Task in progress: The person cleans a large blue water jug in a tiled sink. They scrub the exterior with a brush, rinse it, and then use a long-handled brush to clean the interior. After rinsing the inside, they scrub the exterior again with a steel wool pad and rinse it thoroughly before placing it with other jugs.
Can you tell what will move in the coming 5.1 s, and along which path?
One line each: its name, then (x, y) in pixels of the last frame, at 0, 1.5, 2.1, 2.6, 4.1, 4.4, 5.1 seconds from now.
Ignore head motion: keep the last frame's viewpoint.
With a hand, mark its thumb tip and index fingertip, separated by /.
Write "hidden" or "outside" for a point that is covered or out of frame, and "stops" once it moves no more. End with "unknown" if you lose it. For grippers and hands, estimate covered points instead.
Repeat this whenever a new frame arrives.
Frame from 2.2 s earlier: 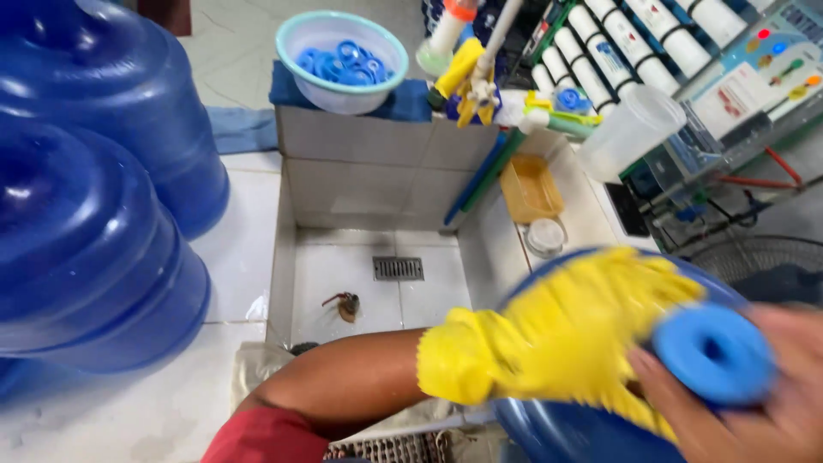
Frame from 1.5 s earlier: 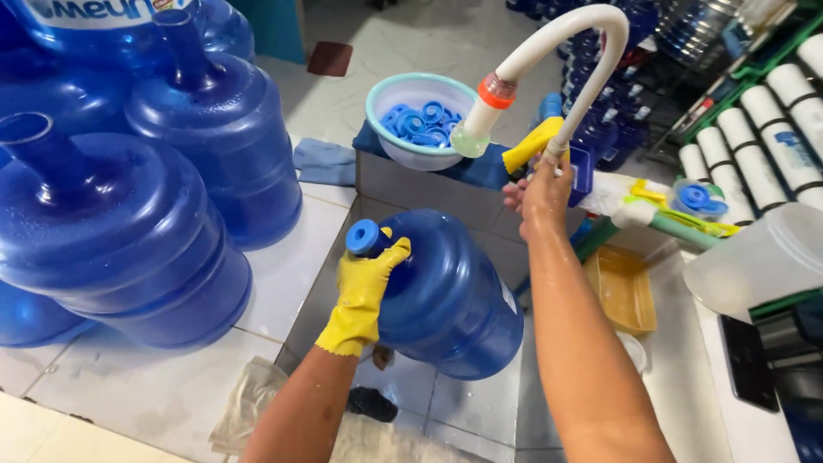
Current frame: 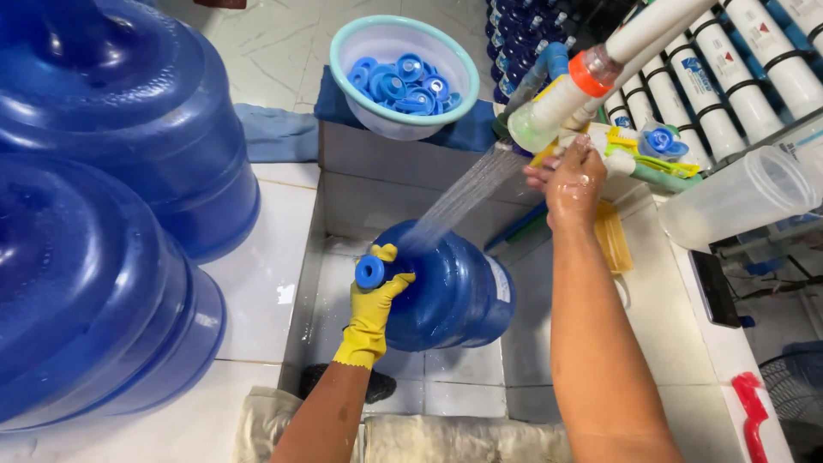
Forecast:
large blue water jug: (437, 288) (459, 306) (459, 306) (459, 306) (459, 306) (459, 306) (458, 320)
flat grey scouring pad: hidden (364, 380) (388, 379) (400, 362) (501, 347) (595, 280) (589, 270)
left hand: (418, 279)/(394, 254) (363, 372)/(350, 367) (383, 368)/(372, 360) (357, 380)/(343, 366) (474, 346)/(474, 349) (495, 332)/(446, 291) (492, 327)/(481, 290)
right hand: (582, 137)/(568, 142) (378, 403)/(367, 388) (391, 398)/(391, 380) (401, 356)/(405, 353) (536, 321)/(512, 317) (601, 279)/(619, 269) (564, 262)/(576, 249)

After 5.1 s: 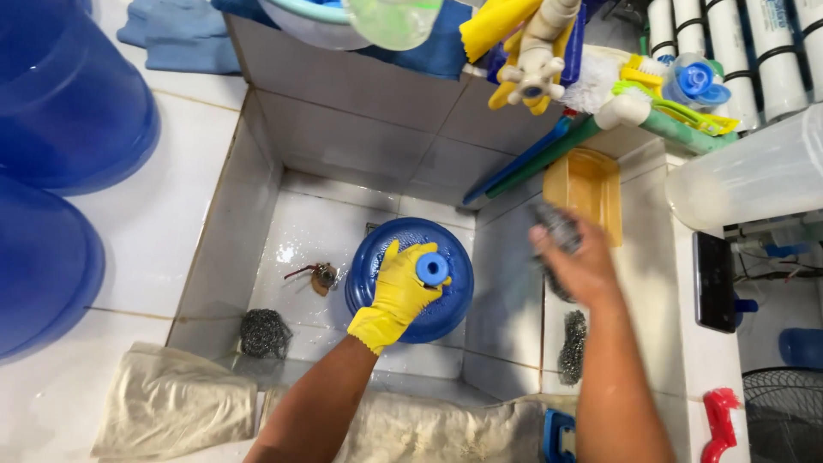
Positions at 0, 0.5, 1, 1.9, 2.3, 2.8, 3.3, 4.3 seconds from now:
large blue water jug: (410, 279) (400, 296) (394, 296) (408, 289) (405, 293) (406, 291) (406, 291) (377, 304)
flat grey scouring pad: (556, 244) (464, 269) (419, 284) (428, 271) (450, 275) (433, 283) (428, 296) (405, 285)
left hand: (439, 293)/(432, 251) (428, 319)/(430, 277) (431, 295)/(424, 268) (434, 279)/(430, 266) (445, 291)/(431, 273) (443, 291)/(435, 272) (441, 278)/(439, 271) (408, 290)/(405, 261)
right hand: (524, 231)/(548, 215) (467, 257)/(482, 249) (426, 256)/(432, 274) (422, 257)/(440, 254) (455, 252)/(462, 239) (428, 258)/(444, 260) (435, 291)/(446, 266) (393, 287)/(415, 275)

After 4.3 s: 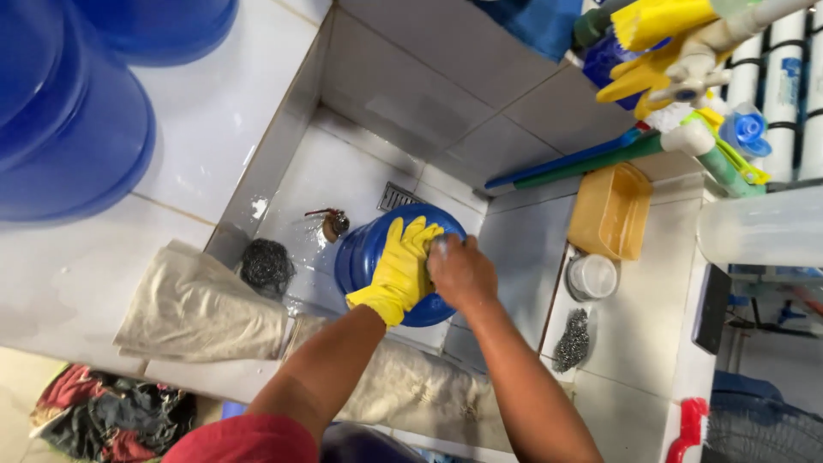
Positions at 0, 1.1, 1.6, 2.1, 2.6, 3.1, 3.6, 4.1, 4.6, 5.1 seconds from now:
large blue water jug: (401, 264) (406, 266) (408, 268) (410, 264) (408, 265) (417, 261) (420, 260) (425, 254) (426, 253) (437, 244)
flat grey scouring pad: (441, 251) (471, 324) (454, 298) (480, 311) (464, 295) (476, 279) (487, 246) (495, 211) (500, 208) (534, 241)
left hand: (452, 256)/(450, 228) (445, 289)/(443, 235) (451, 271)/(444, 231) (448, 289)/(441, 235) (442, 280)/(439, 241) (452, 275)/(446, 231) (457, 282)/(454, 230) (456, 274)/(465, 227) (462, 276)/(466, 232) (466, 255)/(477, 215)
right hand: (431, 250)/(450, 244) (494, 254)/(494, 251) (455, 253)/(461, 245) (460, 273)/(470, 257) (445, 251)/(453, 252) (448, 249)/(462, 240) (471, 231)/(469, 245) (489, 229)/(487, 248) (462, 239)/(481, 241) (510, 230)/(496, 233)

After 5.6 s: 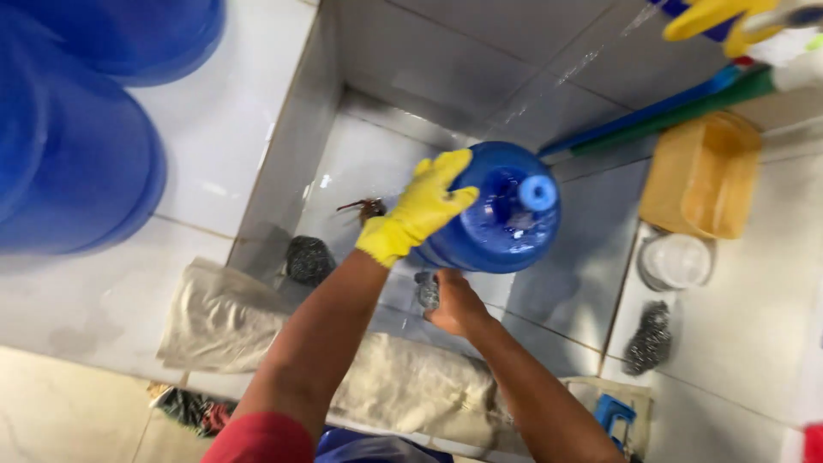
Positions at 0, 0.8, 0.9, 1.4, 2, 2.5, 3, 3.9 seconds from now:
large blue water jug: (486, 210) (514, 207) (508, 209) (503, 212) (503, 212) (503, 212) (487, 207) (447, 239)
flat grey scouring pad: (427, 289) (500, 319) (500, 319) (500, 319) (500, 319) (500, 319) hidden hidden
dark steel wool pad: (648, 338) (659, 321) (665, 320) (576, 287) (522, 290) (529, 290) (518, 254) (489, 194)
left hand: (479, 192)/(471, 153) (576, 215)/(580, 167) (565, 225)/(573, 165) (601, 293)/(555, 263) (503, 286)/(498, 273) (506, 279)/(498, 272) (536, 203)/(520, 178) (439, 221)/(478, 221)
right hand: (419, 312)/(434, 279) (629, 329)/(644, 322) (637, 332)/(665, 322) (564, 291)/(576, 281) (542, 290)/(535, 293) (545, 275)/(556, 285) (479, 265)/(487, 260) (475, 228)/(480, 196)

